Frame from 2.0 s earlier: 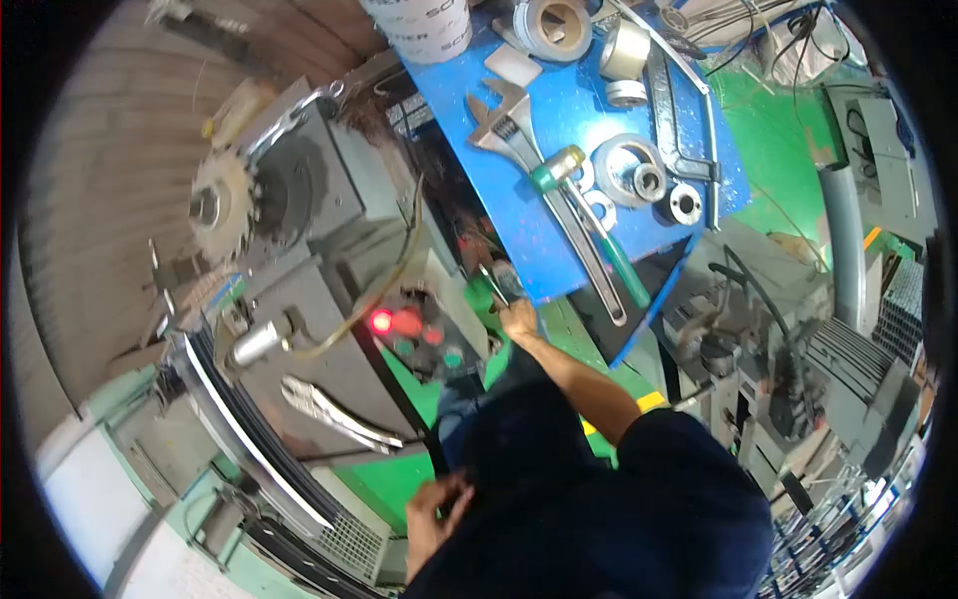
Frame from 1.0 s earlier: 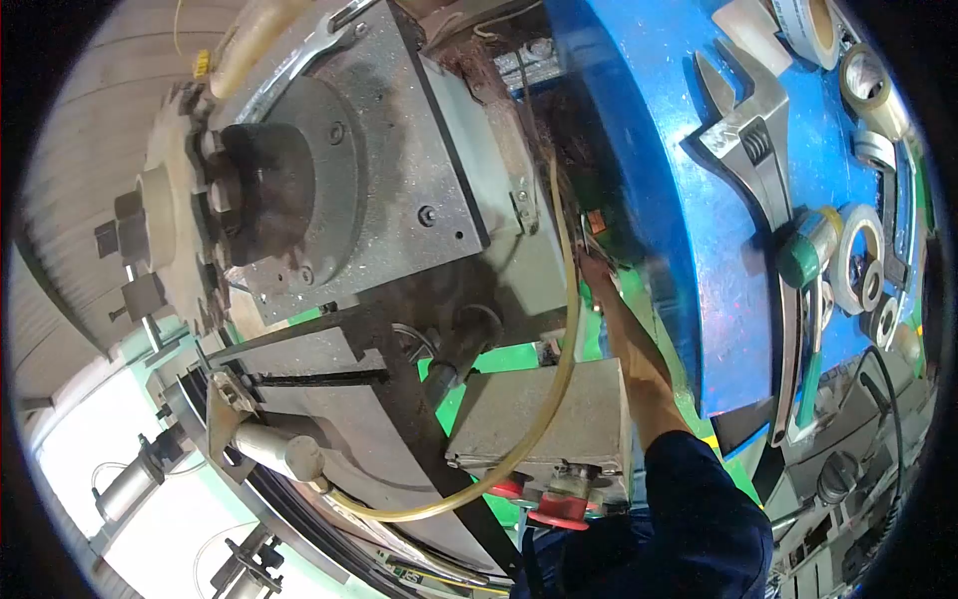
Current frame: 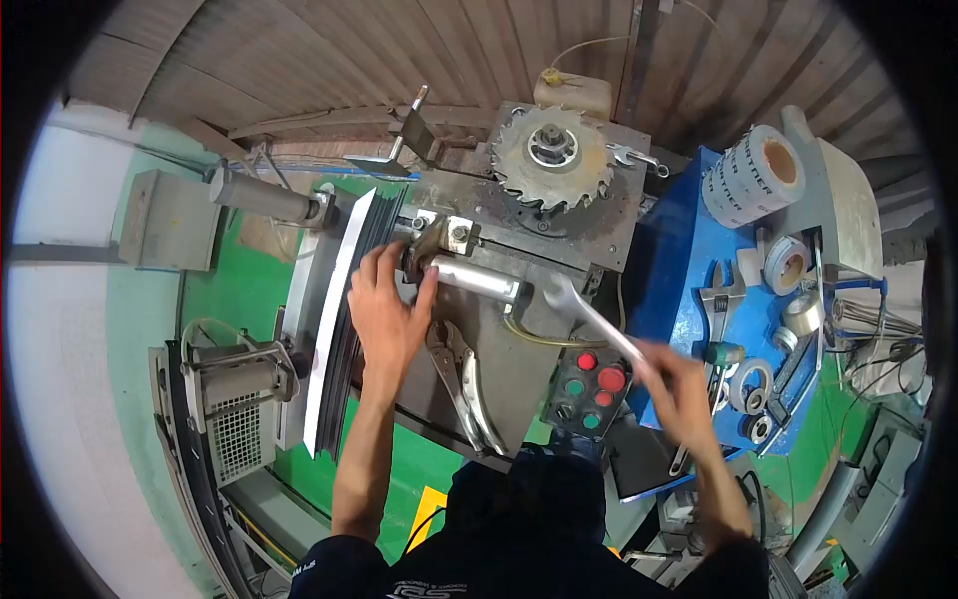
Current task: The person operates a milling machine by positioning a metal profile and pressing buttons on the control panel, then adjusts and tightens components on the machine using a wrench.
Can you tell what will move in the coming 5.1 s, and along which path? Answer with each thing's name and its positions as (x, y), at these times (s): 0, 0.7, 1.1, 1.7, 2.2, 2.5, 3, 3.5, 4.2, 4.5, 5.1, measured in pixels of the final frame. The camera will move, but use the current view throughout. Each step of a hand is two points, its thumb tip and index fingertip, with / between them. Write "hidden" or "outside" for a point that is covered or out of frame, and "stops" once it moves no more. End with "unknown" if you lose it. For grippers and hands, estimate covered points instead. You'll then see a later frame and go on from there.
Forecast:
smaller silver combination wrench: (602, 325) (532, 216) (554, 244) (545, 269) (572, 256) (557, 286) (474, 322) (375, 173) hidden hidden hidden
left hand: (431, 272)/(404, 250) (425, 256)/(405, 271) (425, 259)/(409, 272) (420, 248)/(401, 255) (419, 247)/(400, 252) (420, 254)/(402, 263) (428, 296)/(397, 267) (404, 281)/(396, 275) (404, 273)/(393, 267) stops
right hand: (638, 363)/(631, 346) (557, 247)/(576, 248) (554, 265)/(565, 266) (552, 278)/(554, 270) (568, 213)/(584, 230) (557, 284)/(567, 280) (598, 306)/(599, 304) (438, 130)/(461, 103) (490, 142)/(475, 120) (472, 141)/(450, 125) (452, 130)/(441, 119)

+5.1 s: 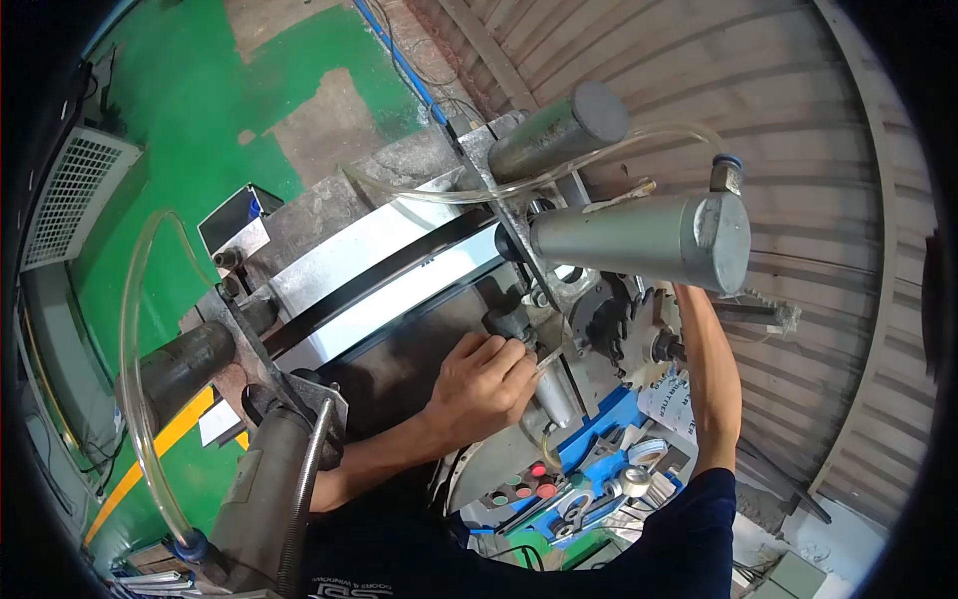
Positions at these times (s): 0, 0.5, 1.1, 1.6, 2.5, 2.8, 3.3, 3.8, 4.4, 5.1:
smaller silver combination wrench: hidden (605, 241) (591, 266) (728, 430) (540, 496) (538, 483) (537, 490) stops
larger silver combination wrench: (662, 360) (662, 360) (662, 360) (662, 360) (662, 360) (662, 360) (662, 360) (692, 405) (729, 472) (641, 255)
left hand: (534, 375)/(530, 361) (532, 375)/(530, 362) (537, 373)/(529, 361) (544, 425)/(566, 403) (540, 549)/(551, 552) (536, 545)/(546, 544) (532, 538)/(538, 537) (486, 544)/(499, 549) (526, 477)/(524, 459) (533, 377)/(519, 361)
right hand: (620, 231)/(618, 203) (631, 206)/(638, 199) (642, 250)/(644, 253) (713, 490)/(704, 482) (521, 516)/(534, 515) (522, 500)/(526, 502) (599, 491)/(597, 492) (639, 335)/(645, 321) (726, 464)/(708, 461) (681, 212)/(668, 225)

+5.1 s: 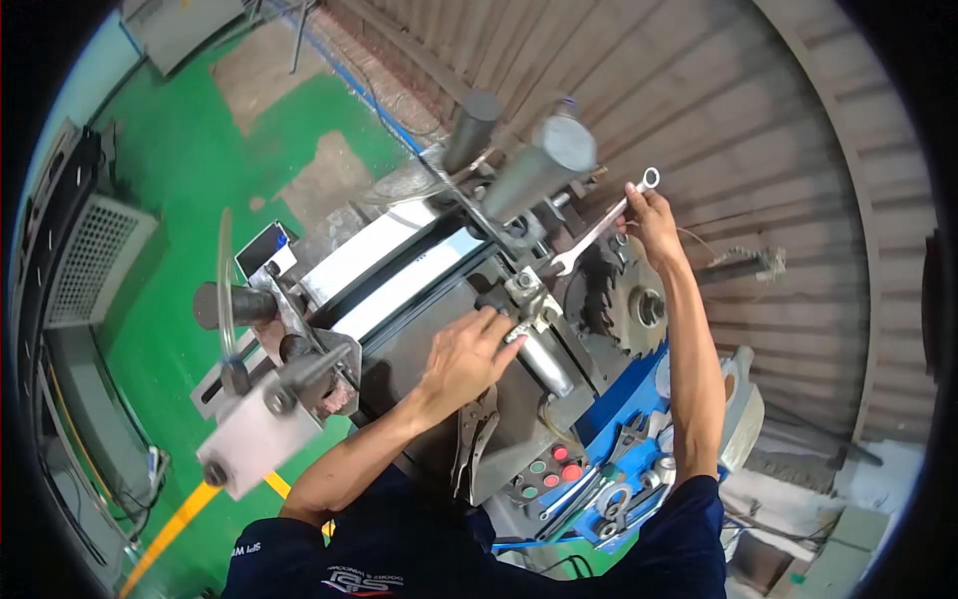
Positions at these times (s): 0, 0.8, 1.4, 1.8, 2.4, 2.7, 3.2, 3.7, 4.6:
larger silver combination wrench: (602, 228) (569, 252) (563, 252) (577, 258) (582, 262) (647, 239) (648, 432) (620, 402) (601, 408)
left hand: (521, 339)/(506, 327) (530, 330)/(513, 326) (528, 334)/(510, 328) (526, 333)/(507, 328) (549, 310)/(531, 296) (531, 284)/(528, 267) (528, 282)/(527, 266) (526, 281)/(530, 270) (556, 341)/(555, 315)
right hand: (627, 182)/(621, 198) (601, 196)/(597, 213) (573, 211)/(567, 215) (600, 235)/(595, 239) (600, 243)/(597, 248) (654, 220)/(654, 222) (662, 432)/(651, 423) (620, 398)/(616, 395) (587, 410)/(596, 404)

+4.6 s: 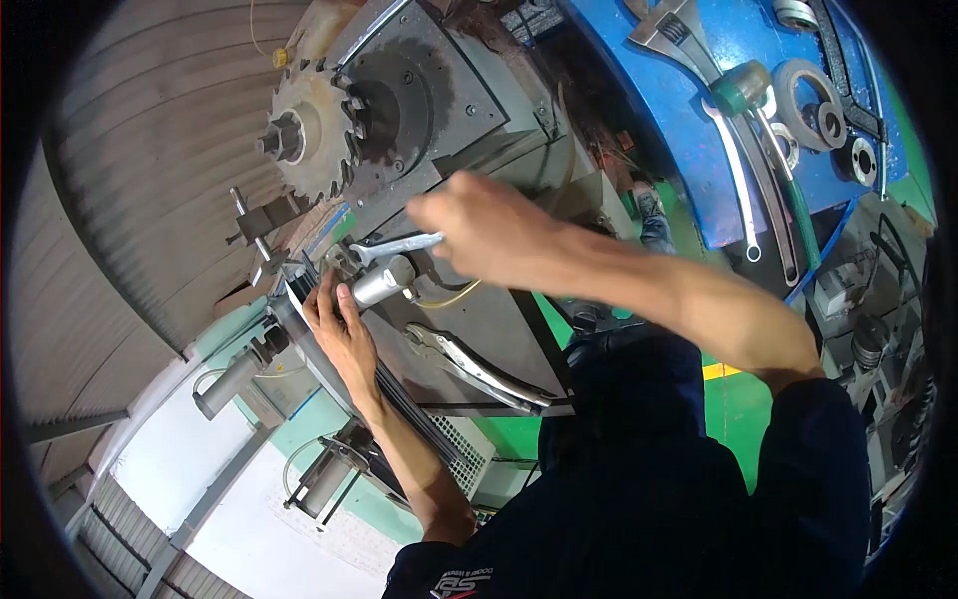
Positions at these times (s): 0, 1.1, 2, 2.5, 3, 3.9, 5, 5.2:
larger silver combination wrench: (407, 244) (389, 188) (413, 235) (411, 217) (412, 253) (416, 220) (348, 197) (352, 197)
left hand: (341, 287)/(330, 270) (374, 320)/(327, 263) (361, 313)/(329, 254) stops
right hand: (436, 239)/(429, 219) (419, 151)/(411, 147) (461, 235)/(468, 233) (460, 198)/(472, 204) (461, 261)/(465, 248) (474, 199)/(467, 201) (363, 90)/(359, 103) (374, 97)/(374, 111)

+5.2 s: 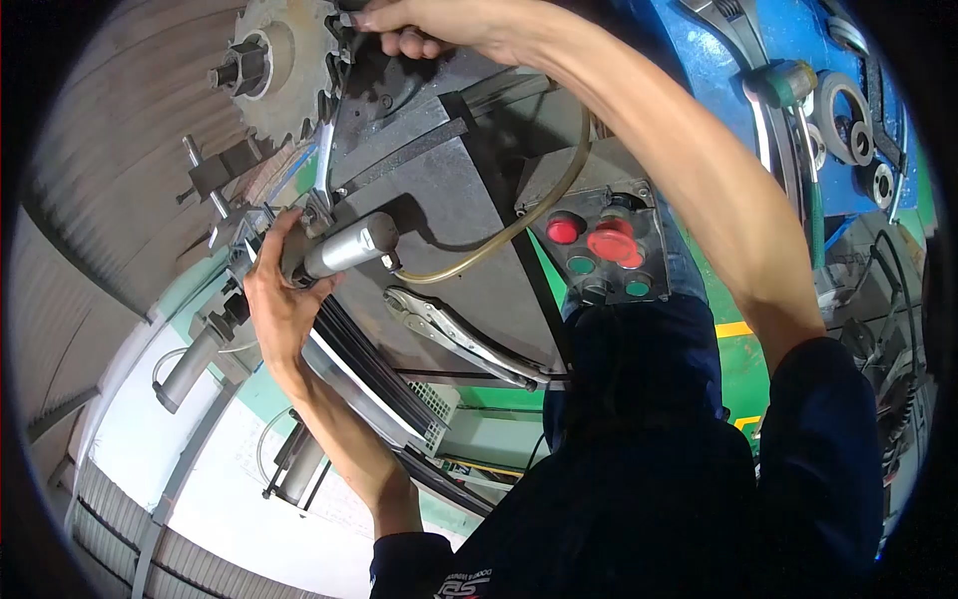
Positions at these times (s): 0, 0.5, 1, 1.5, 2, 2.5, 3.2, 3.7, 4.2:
larger silver combination wrench: (328, 138) (384, 143) (376, 156) (385, 190) (392, 211) (398, 175) (62, 225) (242, 158) (207, 130)
left hand: (331, 277)/(299, 213) (331, 277)/(299, 212) (335, 278)/(298, 212) (334, 284)/(294, 222) (335, 282)/(294, 224) (354, 324)/(271, 314) (368, 395)/(332, 383) (339, 323)/(300, 312) (328, 315)/(303, 312)
right hand: (368, 14)/(366, 32) (449, 114)/(461, 123) (416, 103)/(443, 96) (436, 148)/(471, 136) (443, 190)/(486, 169) (461, 139)/(503, 148) unknown

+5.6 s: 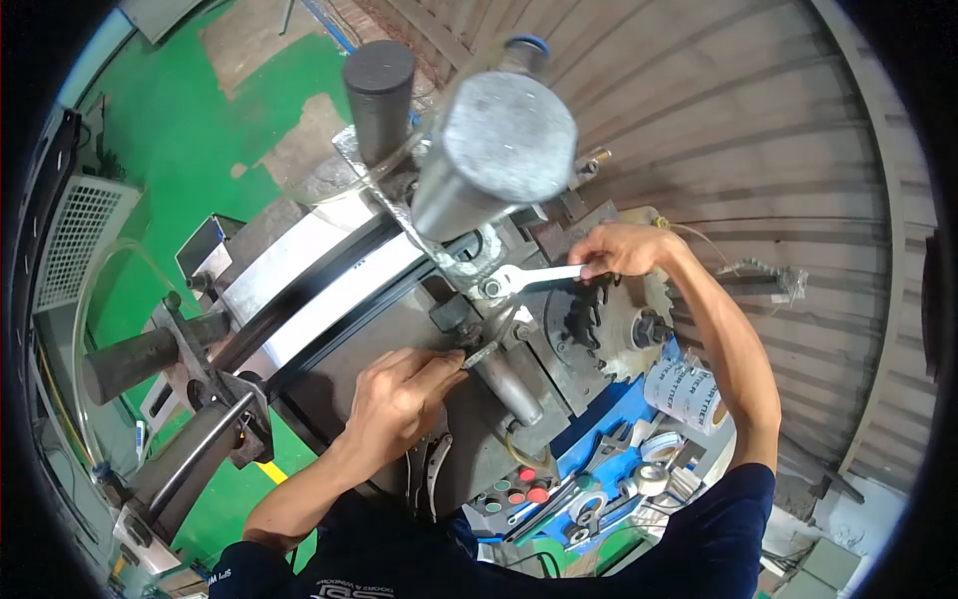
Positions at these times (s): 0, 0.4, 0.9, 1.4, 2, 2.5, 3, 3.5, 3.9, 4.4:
larger silver combination wrench: (548, 274) (549, 238) (548, 239) (529, 241) (540, 220) (561, 244) (572, 272) (574, 283) (592, 247) (631, 240)
left hand: (453, 379)/(456, 359) (454, 378)/(456, 358) (490, 398)/(475, 330) (534, 332)/(497, 259) (523, 319)/(499, 237) (519, 324)/(496, 242) (523, 326)/(503, 253) (527, 329)/(502, 257) (532, 303)/(515, 248) (559, 280)/(545, 271)
right hand: (581, 278)/(578, 277) (570, 230)/(554, 228) (559, 228)/(544, 228) (544, 234)/(546, 208) (594, 172)/(590, 160) (620, 215)/(616, 207) (635, 268)/(630, 259) (645, 282)/(646, 269) (667, 247)/(659, 248) (717, 208)/(702, 193)

